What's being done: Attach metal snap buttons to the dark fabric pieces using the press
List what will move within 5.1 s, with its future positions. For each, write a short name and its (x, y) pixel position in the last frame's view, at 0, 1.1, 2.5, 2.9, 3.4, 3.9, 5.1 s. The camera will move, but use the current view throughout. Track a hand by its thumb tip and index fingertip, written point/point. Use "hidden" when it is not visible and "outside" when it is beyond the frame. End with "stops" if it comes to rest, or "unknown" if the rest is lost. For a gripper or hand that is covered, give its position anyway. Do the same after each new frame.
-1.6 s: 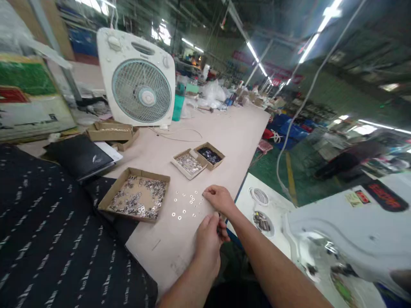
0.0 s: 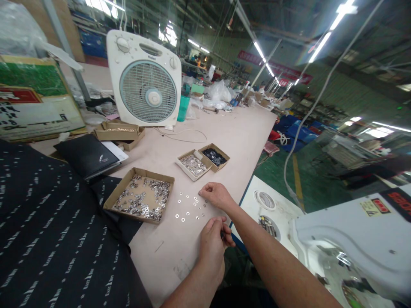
left hand: (222, 218)/(226, 219) (222, 218)/(231, 220) (222, 220)/(231, 225) stops
right hand: (200, 193)/(202, 195) (224, 238)/(221, 240) (205, 200)/(209, 204) (206, 200)/(209, 202) (207, 200)/(209, 202) (209, 198)/(209, 201) (205, 205)/(205, 205)

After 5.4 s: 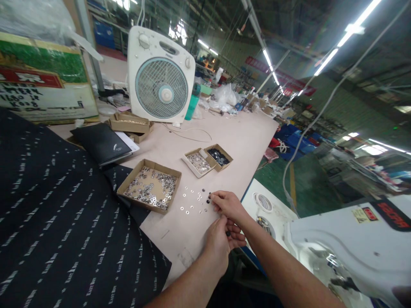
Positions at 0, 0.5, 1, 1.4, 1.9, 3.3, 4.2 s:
handful of black snap caps: (228, 233) hidden hidden hidden (223, 236) (243, 258) hidden
black snap cap: hidden hidden hidden hidden (224, 228) (208, 211) (206, 209)
left hand: (225, 215)/(234, 222) (226, 217)/(234, 223) (225, 216)/(234, 222) (225, 216)/(233, 223) (217, 211)/(237, 218) (241, 231)/(255, 245) (241, 235)/(251, 240)
right hand: (210, 196)/(209, 201) (204, 204)/(201, 205) (203, 204)/(203, 206) (203, 204)/(203, 205) (235, 231)/(227, 228) (211, 210)/(211, 213) (207, 209)/(208, 211)

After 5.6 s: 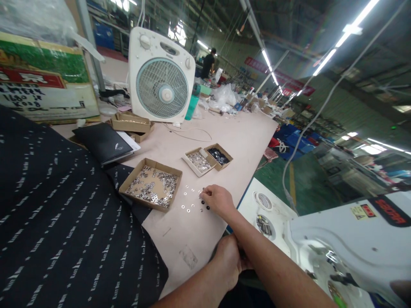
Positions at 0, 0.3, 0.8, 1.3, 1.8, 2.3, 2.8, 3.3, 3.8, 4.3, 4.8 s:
black snap cap: hidden hidden hidden (233, 222) (200, 192) stops
left hand: (243, 231)/(253, 234) (234, 223)/(251, 234) (229, 218)/(253, 232) (231, 220)/(247, 232) (234, 219)/(248, 230) (237, 223)/(244, 230) (237, 225)/(244, 230) (226, 215)/(248, 228) (227, 215)/(253, 229) (232, 222)/(243, 229) (231, 221)/(239, 225)
right hand: (203, 195)/(203, 197) (218, 190)/(217, 194) (243, 250)/(238, 248) (236, 221)/(233, 225) (203, 190)/(201, 193) (201, 191)/(203, 192) (200, 188)/(202, 193) (234, 212)/(231, 213) (239, 246)/(233, 247) (206, 199)/(204, 202) (202, 196)/(201, 198)

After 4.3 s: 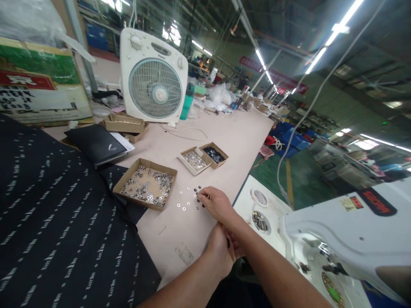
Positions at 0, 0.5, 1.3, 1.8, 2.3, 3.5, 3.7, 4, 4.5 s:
left hand: (227, 218)/(237, 225) (226, 217)/(234, 221) (221, 211)/(244, 223) (219, 210)/(241, 221) unknown
right hand: (201, 196)/(199, 200) (197, 194)/(197, 196) (234, 230)/(229, 228) (232, 243)/(228, 247) (204, 207)/(201, 211) (202, 206)/(200, 210) (202, 206)/(199, 210) (202, 206)/(200, 210) (193, 202)/(191, 206)

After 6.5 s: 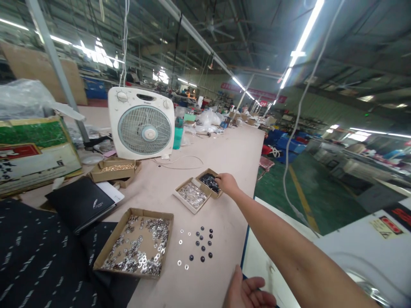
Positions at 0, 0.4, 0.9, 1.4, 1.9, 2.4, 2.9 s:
small bunch of black snap caps: (216, 179) (235, 257) (243, 299) (244, 299) (247, 301) (249, 300) hidden
left hand: (236, 266)/(262, 279) (229, 261)/(252, 269) (235, 268)/(253, 272) (239, 267)/(252, 276) (241, 267)/(258, 279) (239, 267)/(258, 279) (244, 268)/(256, 279)
right hand: (216, 179)/(214, 181) (237, 254)/(232, 260) outside/(238, 304) (252, 299)/(240, 300) (218, 252)/(219, 255) (188, 232)/(189, 233) (188, 232)/(189, 232)

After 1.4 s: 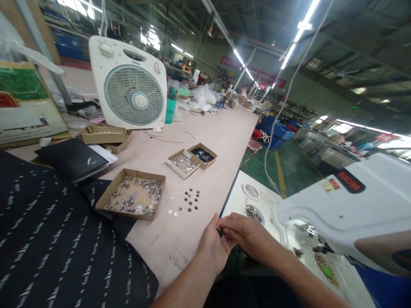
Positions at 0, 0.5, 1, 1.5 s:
right hand: (226, 229)/(218, 231) (204, 201)/(205, 204) (180, 190)/(180, 192) (179, 191)/(181, 191)

